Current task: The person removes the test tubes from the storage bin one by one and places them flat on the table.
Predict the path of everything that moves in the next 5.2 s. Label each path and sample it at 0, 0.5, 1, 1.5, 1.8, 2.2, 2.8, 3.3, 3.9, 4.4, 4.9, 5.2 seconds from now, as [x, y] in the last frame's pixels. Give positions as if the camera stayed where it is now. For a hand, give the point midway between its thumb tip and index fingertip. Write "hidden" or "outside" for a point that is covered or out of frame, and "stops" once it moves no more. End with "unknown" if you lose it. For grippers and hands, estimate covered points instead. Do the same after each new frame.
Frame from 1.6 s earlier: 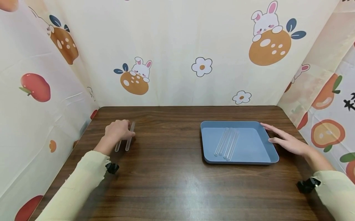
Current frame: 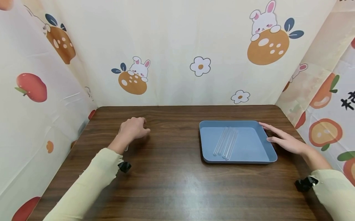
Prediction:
left hand: [146, 126] [155, 125] [167, 124] [178, 124] [184, 124] [191, 124] [204, 127] [213, 127] [221, 132] [224, 134] stops

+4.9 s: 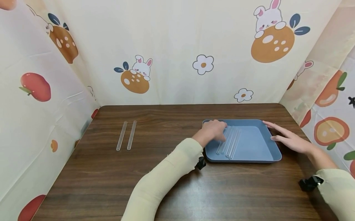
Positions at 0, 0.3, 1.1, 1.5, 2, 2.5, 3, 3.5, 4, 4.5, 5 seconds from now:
clear glass test tube: [222, 141] [222, 141] [221, 140] [221, 140] [221, 140] [221, 137] [220, 136] [214, 134] [206, 132] [195, 130] [184, 130]
left hand: [227, 132] [228, 135] [224, 141] [225, 141] [225, 140] [223, 137] [223, 136] [219, 129] [210, 126] [198, 126] [187, 125]

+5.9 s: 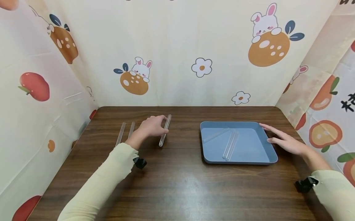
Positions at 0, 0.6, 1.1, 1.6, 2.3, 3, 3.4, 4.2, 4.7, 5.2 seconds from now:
clear glass test tube: [165, 130] [154, 130] [146, 131] [142, 134] stops
left hand: [167, 126] [156, 125] [147, 126] [143, 129] [142, 131] [141, 132] [141, 132] [141, 124] [144, 123] [152, 121]

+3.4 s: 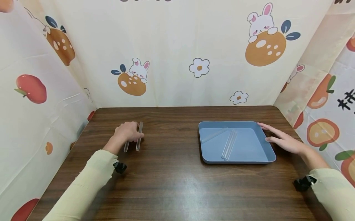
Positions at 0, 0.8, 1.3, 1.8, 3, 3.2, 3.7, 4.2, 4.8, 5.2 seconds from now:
left hand: [139, 132] [139, 124] [142, 124] [150, 122] [179, 118] [184, 118] [196, 121] [208, 122] [219, 127] [221, 129]

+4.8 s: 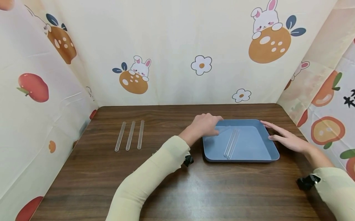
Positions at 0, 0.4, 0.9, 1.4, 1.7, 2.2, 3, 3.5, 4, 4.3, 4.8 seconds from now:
clear glass test tube: [217, 134] [217, 134] [217, 134] [217, 134] [217, 134] [218, 134] [219, 134] [220, 132] [221, 129] [220, 127] [215, 125]
left hand: [221, 126] [224, 128] [222, 129] [219, 131] [219, 134] [218, 137] [220, 137] [221, 133] [221, 130] [222, 127] [218, 125]

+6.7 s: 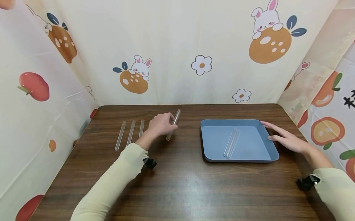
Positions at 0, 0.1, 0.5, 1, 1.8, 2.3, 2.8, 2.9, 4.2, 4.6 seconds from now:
clear glass test tube: [174, 125] [172, 125] [164, 125] [155, 126] [155, 131] stops
left hand: [175, 124] [173, 124] [164, 123] [155, 124] [156, 130] [156, 135] [155, 135] [155, 135] [155, 130] [159, 126]

